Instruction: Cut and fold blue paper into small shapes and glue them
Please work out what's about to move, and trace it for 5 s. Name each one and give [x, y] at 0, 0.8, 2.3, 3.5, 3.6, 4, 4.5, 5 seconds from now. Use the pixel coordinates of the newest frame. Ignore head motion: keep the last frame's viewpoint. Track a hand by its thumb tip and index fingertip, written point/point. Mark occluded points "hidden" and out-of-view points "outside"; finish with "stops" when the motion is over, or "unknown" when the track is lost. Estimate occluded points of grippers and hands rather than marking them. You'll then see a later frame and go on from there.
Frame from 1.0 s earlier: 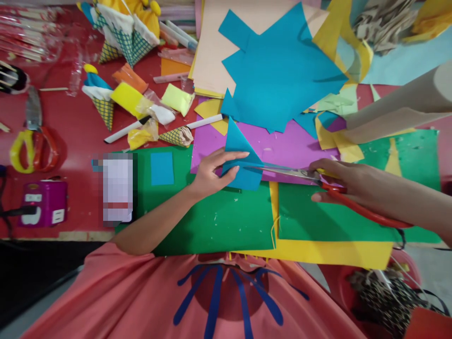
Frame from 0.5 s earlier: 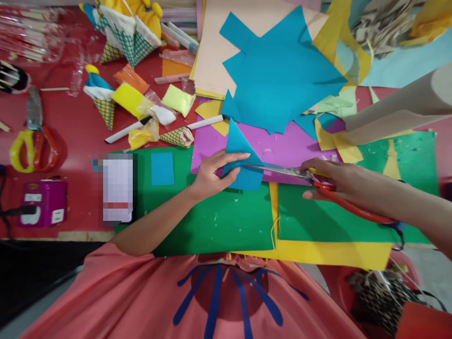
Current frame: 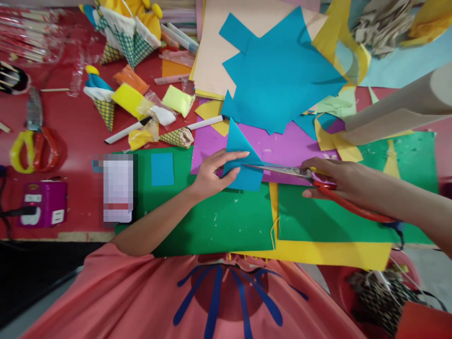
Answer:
scissors with red and yellow handles: [311, 176] [311, 175] [307, 177] [300, 178] stops
left hand: [239, 168]/[249, 153] [240, 169]/[244, 146] [242, 173]/[246, 148] [244, 175]/[249, 149] stops
right hand: [302, 191]/[301, 173] [305, 190]/[304, 174] [296, 191]/[295, 174] [291, 194]/[291, 178] [291, 194]/[291, 179] [292, 195]/[289, 178] [293, 194]/[290, 177] [290, 192]/[286, 176]

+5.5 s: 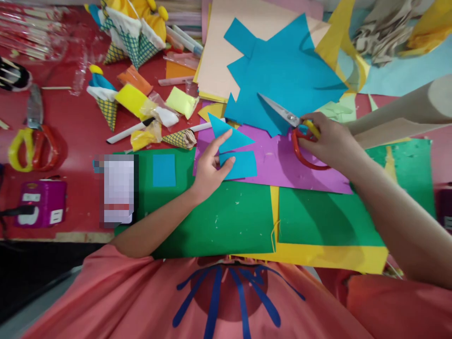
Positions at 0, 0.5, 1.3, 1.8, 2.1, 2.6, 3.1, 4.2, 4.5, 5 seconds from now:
small blue folding paper: [230, 137] [244, 151] [250, 165] [250, 164] [248, 165] [246, 167] [246, 170] [251, 154] [250, 151] [248, 149]
blue paper offcut strip: [239, 166] [247, 178] [239, 174] stops
left hand: [237, 158]/[230, 131] [244, 170]/[247, 147] [239, 162]/[241, 143] [237, 163]/[242, 149] [235, 164]/[241, 147] [236, 161]/[240, 157] [242, 165]/[240, 164] [232, 152]/[225, 160] [229, 146]/[220, 154] [224, 143]/[215, 155]
right hand: [295, 139]/[297, 122] [278, 137]/[269, 129] [261, 155]/[251, 156] [261, 154]/[252, 155] [259, 156]/[249, 157] [256, 168]/[248, 155] [250, 168]/[254, 173] [267, 152]/[267, 160] [273, 145]/[271, 152] [272, 145]/[272, 152]

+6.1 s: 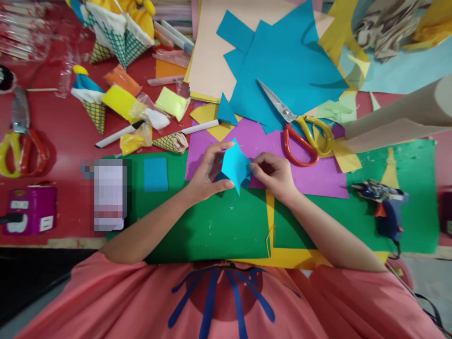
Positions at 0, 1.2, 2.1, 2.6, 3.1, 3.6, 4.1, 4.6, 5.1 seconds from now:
left hand: [234, 189]/[232, 146] [225, 178]/[236, 179] [243, 185]/[240, 154] [243, 186]/[226, 137] [242, 184]/[227, 135] [237, 170]/[225, 134] [236, 171]/[226, 136] [237, 170]/[226, 136] [238, 172]/[228, 139]
right hand: [250, 165]/[253, 172] [261, 150]/[262, 158] [245, 174]/[244, 172] [244, 168]/[244, 169] [241, 174]/[242, 172] [246, 171]/[242, 172] [248, 169]/[242, 171] [245, 171]/[243, 173] [244, 171]/[244, 175]

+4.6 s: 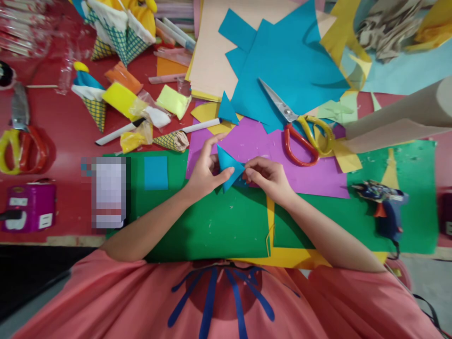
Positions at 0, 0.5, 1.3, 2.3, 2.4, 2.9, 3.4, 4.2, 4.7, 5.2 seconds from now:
left hand: [238, 169]/[227, 135] [239, 171]/[229, 138] [234, 165]/[224, 136] [231, 161]/[222, 137] [231, 161]/[222, 136] [228, 159]/[222, 137] [227, 156]/[220, 137] [225, 155]/[217, 137] stops

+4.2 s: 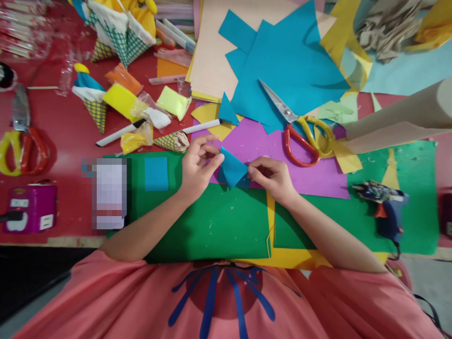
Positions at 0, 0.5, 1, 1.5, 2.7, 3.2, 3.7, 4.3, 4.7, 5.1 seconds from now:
small blue folding paper: [233, 168] [232, 171] [232, 171] [232, 171] [239, 160] [240, 160] [242, 157] [243, 155] stops
left hand: [225, 156]/[218, 138] [225, 154]/[217, 138] [223, 154]/[216, 139] [222, 153]/[216, 140] [235, 165]/[224, 173] [235, 163]/[225, 174] [235, 163]/[225, 175] [238, 167]/[226, 178] stops
right hand: [248, 170]/[249, 175] [248, 171]/[248, 177] [247, 172]/[248, 177] [246, 173]/[247, 178] [254, 162]/[254, 168] [254, 161]/[256, 168] [256, 159]/[258, 166] [259, 157]/[260, 163] [259, 156]/[260, 163] [262, 154]/[261, 161]

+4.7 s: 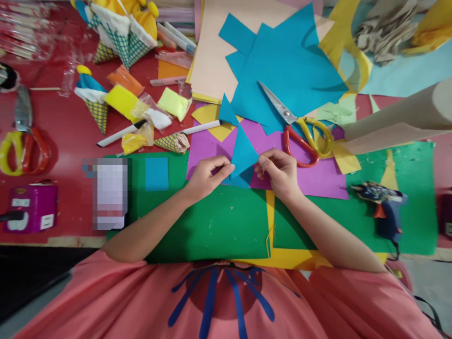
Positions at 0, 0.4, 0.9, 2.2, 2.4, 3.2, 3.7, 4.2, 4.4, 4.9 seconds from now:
small blue folding paper: [244, 154] [246, 153] [248, 151] [249, 149] [246, 150] [243, 155] [246, 160] [243, 162] [243, 162] [236, 160]
left hand: [237, 166]/[226, 177] [238, 166]/[228, 177] [239, 167]/[229, 176] [236, 167]/[228, 176] [234, 169]/[223, 180] [235, 170]/[229, 156] [238, 174]/[234, 153] [243, 183]/[235, 150] [241, 177]/[234, 149] [232, 167]/[226, 142]
right hand: [259, 157]/[259, 163] [261, 155]/[261, 162] [262, 153]/[263, 159] [264, 151]/[265, 157] [261, 154]/[261, 160] [253, 160]/[255, 166] [251, 163]/[256, 170] [246, 173]/[253, 175] [247, 174]/[254, 176] [253, 162]/[257, 162]

